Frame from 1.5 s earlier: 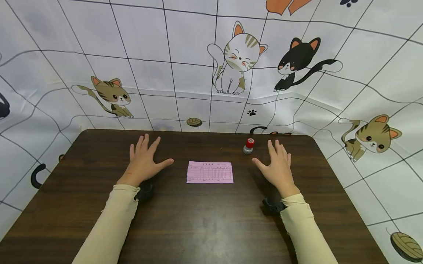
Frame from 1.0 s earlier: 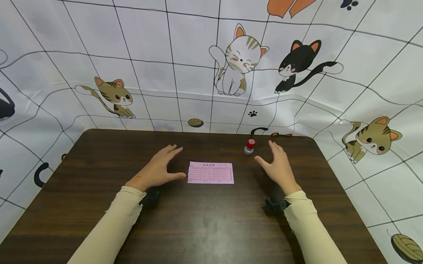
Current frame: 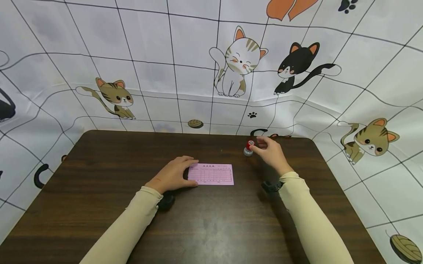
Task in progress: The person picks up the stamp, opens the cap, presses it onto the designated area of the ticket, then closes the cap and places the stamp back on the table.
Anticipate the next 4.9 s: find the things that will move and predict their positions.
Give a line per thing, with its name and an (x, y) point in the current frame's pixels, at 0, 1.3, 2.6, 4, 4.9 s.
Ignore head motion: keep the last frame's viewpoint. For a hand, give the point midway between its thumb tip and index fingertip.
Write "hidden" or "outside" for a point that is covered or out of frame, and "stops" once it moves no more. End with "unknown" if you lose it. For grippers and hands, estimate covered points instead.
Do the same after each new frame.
red and gray stamp: (250, 147) (250, 147) (253, 145) (243, 146) (236, 146)
round gray stamp cap: (248, 153) (247, 153) (248, 148) (238, 148) (230, 148)
left hand: (196, 172) (199, 172) (197, 157) (197, 154) (200, 155)
right hand: (251, 142) (246, 143) (251, 140) (245, 143) (238, 144)

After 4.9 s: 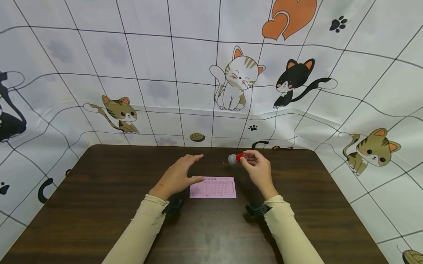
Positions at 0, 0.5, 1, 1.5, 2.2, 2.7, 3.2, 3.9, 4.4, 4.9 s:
red and gray stamp: (238, 158) (236, 157) (235, 160) (233, 161) (231, 162) (227, 164) (225, 165) (220, 166) (218, 168) (217, 169)
round gray stamp cap: (232, 159) (230, 159) (228, 160) (226, 162) (223, 162) (218, 164) (216, 165) (212, 166) (209, 168) (207, 169)
right hand: (240, 155) (238, 156) (236, 159) (234, 161) (232, 161) (229, 163) (226, 164) (222, 166) (220, 169) (218, 169)

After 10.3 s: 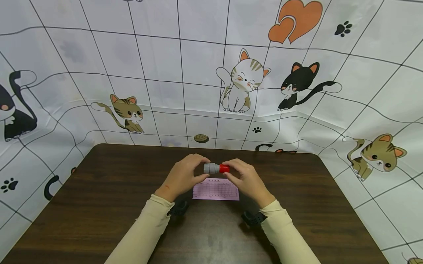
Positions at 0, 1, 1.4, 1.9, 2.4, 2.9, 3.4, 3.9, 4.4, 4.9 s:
red and gray stamp: (220, 169) (225, 163) (227, 160) (229, 159) (233, 157) (237, 157) (241, 158) (242, 158) (244, 159) (249, 159)
round gray stamp cap: (207, 169) (204, 165) (202, 164) (200, 163) (195, 164) (185, 167) (181, 171) (177, 172) stops
left hand: (207, 169) (204, 165) (203, 163) (201, 163) (195, 161) (187, 168) (182, 169) (179, 171) stops
right hand: (221, 170) (225, 165) (227, 162) (230, 161) (234, 158) (237, 157) (241, 158) (242, 158) (244, 159) (249, 159)

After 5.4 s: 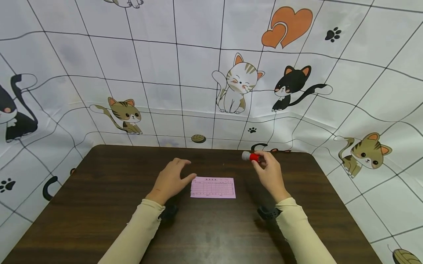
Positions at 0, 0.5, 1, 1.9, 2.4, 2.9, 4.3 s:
red and gray stamp: (251, 157) (249, 161) (249, 161) (244, 159) (242, 162) (239, 170) (232, 187)
left hand: (191, 169) (202, 185) stops
right hand: (250, 157) (250, 161) (250, 160) (246, 158) (242, 160) (237, 167) (228, 184)

